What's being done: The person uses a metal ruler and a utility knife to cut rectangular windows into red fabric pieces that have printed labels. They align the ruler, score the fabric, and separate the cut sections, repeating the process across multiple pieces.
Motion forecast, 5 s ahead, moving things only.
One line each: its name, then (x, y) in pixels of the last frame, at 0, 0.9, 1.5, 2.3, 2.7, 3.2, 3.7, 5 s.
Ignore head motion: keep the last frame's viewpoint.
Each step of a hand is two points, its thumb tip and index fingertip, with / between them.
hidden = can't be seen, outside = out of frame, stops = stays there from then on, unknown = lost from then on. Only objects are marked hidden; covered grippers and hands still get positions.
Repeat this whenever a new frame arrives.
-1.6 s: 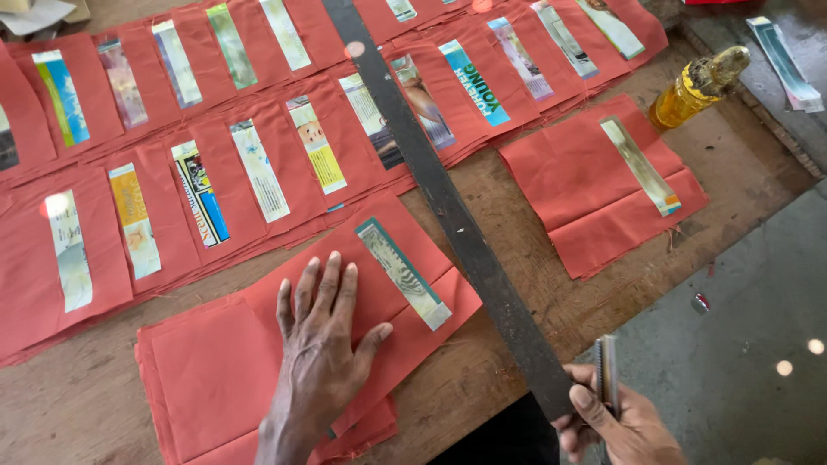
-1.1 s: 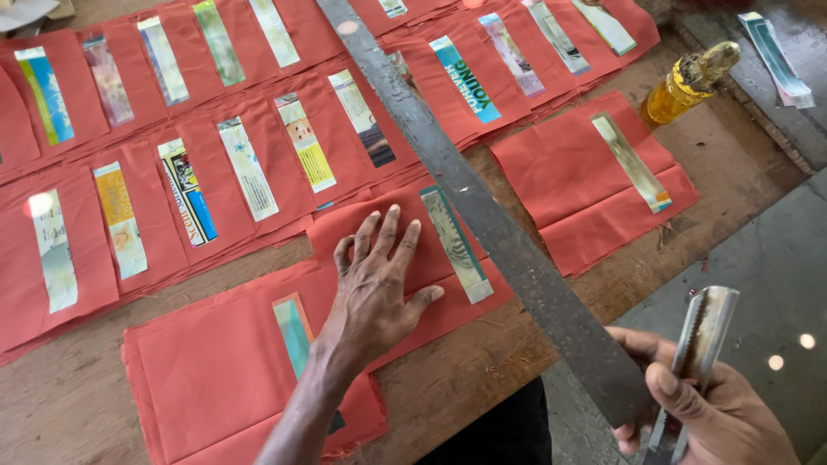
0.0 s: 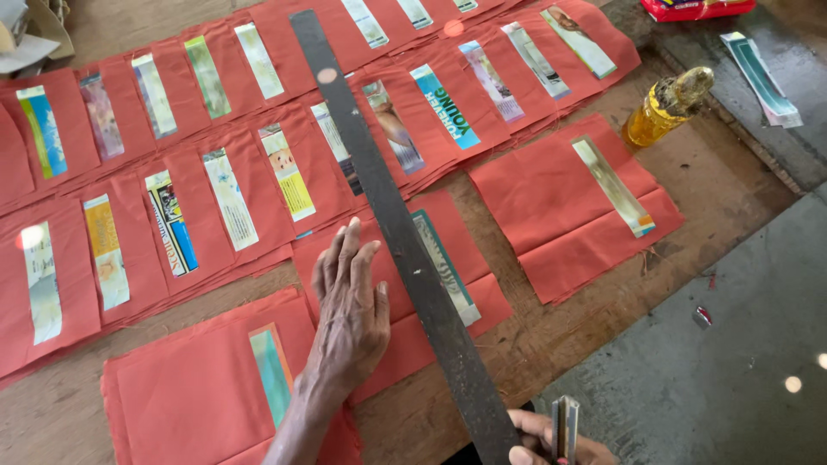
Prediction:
silver utility knife: (565, 437) (560, 437) (562, 436) (561, 435) (641, 434) (523, 247) (496, 222) (500, 229)
left hand: (387, 284)/(374, 237) (407, 290)/(396, 240) (421, 302)/(395, 241) (424, 306)/(396, 242) (426, 307)/(399, 241) (456, 321)/(407, 234) (463, 320)/(413, 235) (468, 321)/(423, 234)
right hand: (525, 436)/(515, 415) (518, 435)/(520, 422) (518, 435)/(522, 435) (520, 437)/(520, 434) (595, 428)/(563, 419) (470, 245)/(476, 235) (450, 220)/(454, 215) (449, 226)/(461, 226)

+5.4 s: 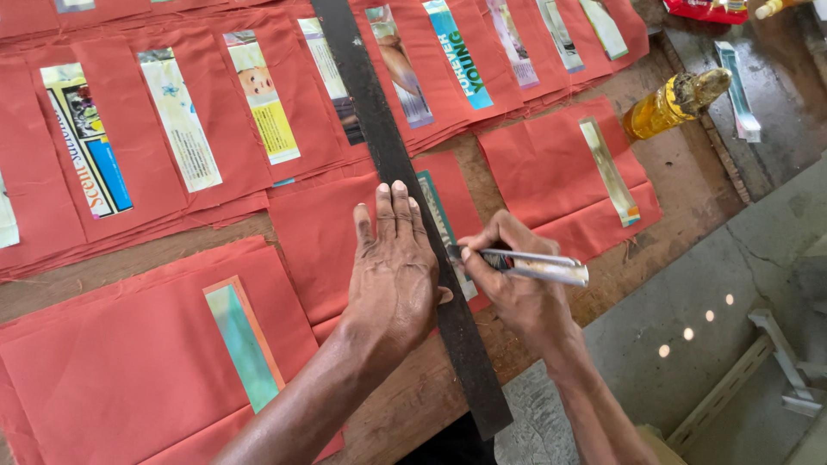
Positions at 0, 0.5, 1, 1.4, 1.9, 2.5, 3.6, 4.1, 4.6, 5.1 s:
long dark metal ruler: (403, 191) (403, 191) (403, 191) (402, 196) (438, 193) (419, 192) (413, 181) stops
silver utility knife: (527, 265) (539, 304) (575, 368) (540, 379) (590, 380) (557, 380) (520, 304) (486, 292) (554, 287) (480, 289)
red fabric piece with green-edged patterned label: (388, 258) (388, 258) (388, 258) (388, 261) (391, 258) (292, 299) (358, 310) (383, 350) (359, 353) (366, 353)
left hand: (447, 293)/(410, 194) (446, 299)/(409, 195) (424, 280)/(378, 201) (316, 254)/(292, 248) (312, 248)/(290, 245) (243, 320)/(236, 302) (249, 306)/(239, 277) (369, 304)/(356, 227) (378, 273)/(361, 239) (371, 261)/(369, 246)
right hand: (465, 247)/(477, 250) (478, 282)/(488, 283) (542, 356)/(540, 365) (501, 395)/(494, 385) (558, 389)/(539, 378) (519, 373)/(511, 368) (456, 315)/(455, 310) (439, 318)/(450, 316) (522, 274)/(485, 272) (419, 279)/(417, 268)

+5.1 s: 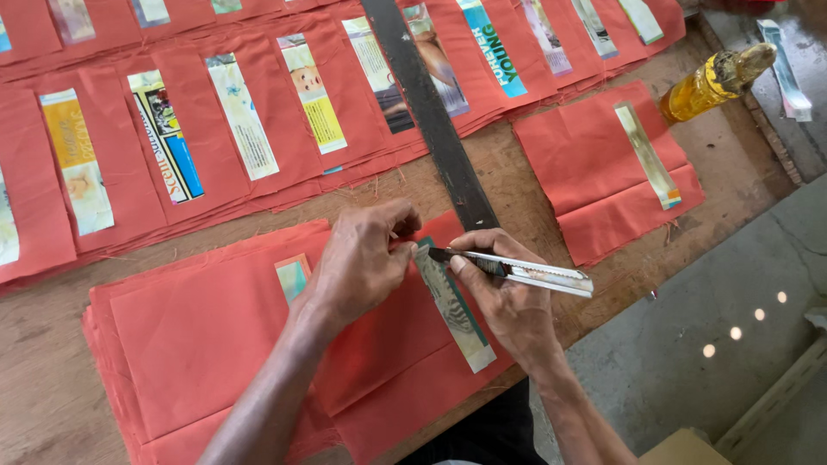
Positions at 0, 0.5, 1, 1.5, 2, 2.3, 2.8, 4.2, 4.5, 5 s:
silver utility knife: (517, 270) (519, 274) (512, 274) (514, 274) (508, 274) (518, 280) (529, 279) (520, 280) (518, 260) (574, 373)
red fabric piece with green-edged patterned label: (407, 329) (411, 333) (411, 333) (413, 333) (414, 333) (417, 333) (411, 305) (381, 243) (336, 234) (582, 208)
left hand: (410, 244)/(408, 230) (412, 244)/(398, 232) (412, 244)/(398, 226) (414, 244)/(402, 226) (430, 239)/(417, 232) (431, 231)/(429, 223) (431, 202)/(425, 191) (346, 219)/(298, 155) (260, 225)/(195, 208) (596, 158)/(682, 109)
right hand: (456, 261)/(455, 251) (454, 262)/(458, 253) (448, 260)/(452, 254) (450, 258)/(454, 252) (448, 261)/(450, 253) (452, 262)/(455, 251) (459, 261)/(461, 252) (454, 264)/(458, 254) (497, 240)/(482, 247) (528, 349)/(493, 348)

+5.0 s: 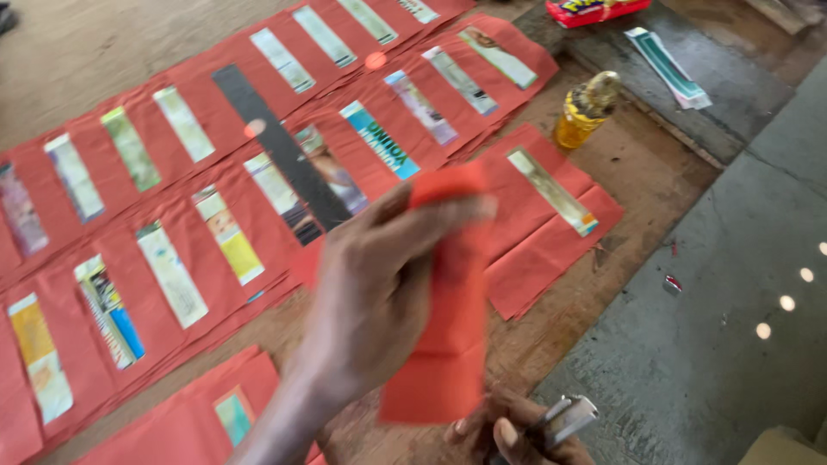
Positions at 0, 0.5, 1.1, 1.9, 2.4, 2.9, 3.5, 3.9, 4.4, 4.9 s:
long dark metal ruler: (341, 225) (341, 225) (341, 225) (341, 225) (341, 225) (341, 225) (341, 225) (392, 264) (405, 258) (386, 280)
silver utility knife: (553, 429) (650, 337) (625, 323) (491, 383) (427, 404) (389, 436) (631, 415) (615, 398) (671, 369) (603, 410)
red fabric piece with green-edged patterned label: (437, 297) (574, 224) (509, 218) (522, 216) stops
red fabric piece with orange-edged teal label: (194, 433) (194, 433) (194, 433) (194, 433) outside outside (310, 402) (354, 378) (373, 358) (380, 339)
left hand: (435, 248)/(477, 195) (510, 193)/(477, 119) (478, 229)/(431, 182) (375, 407)/(361, 382) (321, 448)/(314, 449) outside (359, 373)/(360, 368) (370, 396)/(331, 344) (390, 381)/(355, 317) (395, 361)/(358, 300)
right hand: (496, 416)/(470, 419) (626, 313)/(586, 288) (602, 298)/(566, 267) (455, 375)/(423, 368) (386, 408)/(364, 402) (347, 446)/(336, 439) (582, 396)/(588, 383) (573, 407)/(566, 401) (637, 382)/(605, 374) (555, 431)/(547, 412)

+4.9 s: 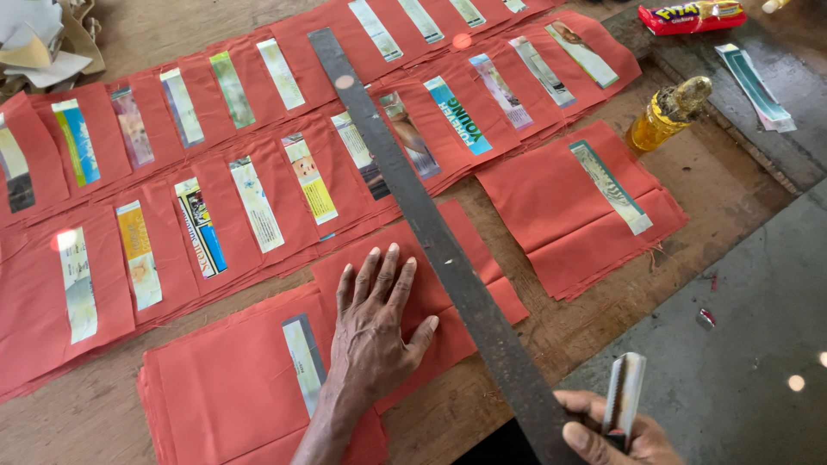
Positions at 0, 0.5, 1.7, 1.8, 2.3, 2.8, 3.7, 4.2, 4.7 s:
long dark metal ruler: (439, 243) (406, 246) (414, 246) (415, 244) (425, 252) (424, 262) stops
silver utility knife: (620, 411) (560, 436) (575, 439) (572, 434) (591, 439) (585, 447) stops
left hand: (431, 321)/(408, 258) (412, 316)/(397, 253) (368, 313)/(347, 262) (393, 296)/(376, 245) (412, 290)/(403, 238) stops
right hand: (569, 421)/(562, 404) (514, 444)/(514, 421) (525, 437)/(526, 423) (523, 436)/(521, 419) (541, 434)/(541, 423) (537, 445)/(539, 436) stops

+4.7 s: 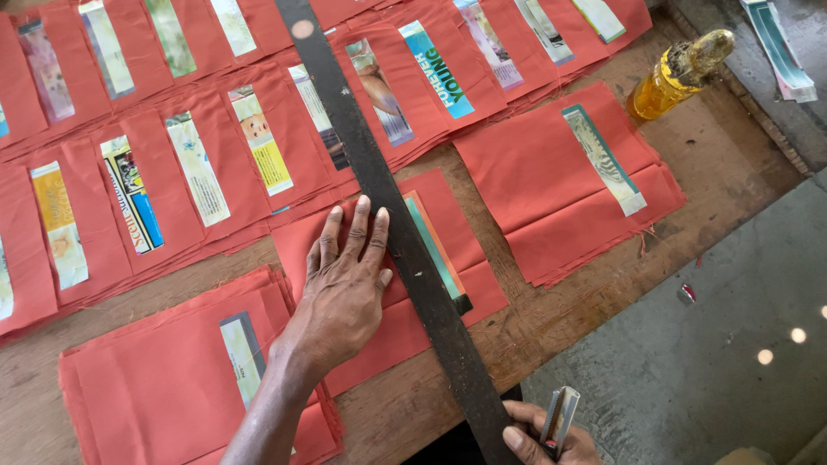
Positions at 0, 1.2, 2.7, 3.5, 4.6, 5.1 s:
long dark metal ruler: (402, 236) (402, 238) (405, 218) stops
silver utility knife: (557, 428) (553, 424) (495, 200) (486, 193) (532, 295) (555, 307)
left hand: (385, 271)/(379, 214) (430, 295)/(379, 204) (451, 308)/(418, 211) (459, 307)/(426, 212) (450, 301)/(420, 211) (455, 305)/(423, 217)
right hand: (512, 420)/(512, 412) (514, 419)/(514, 413) (444, 202)/(446, 197) (436, 200)/(446, 201) (472, 281)/(479, 281) (489, 295)/(496, 294)

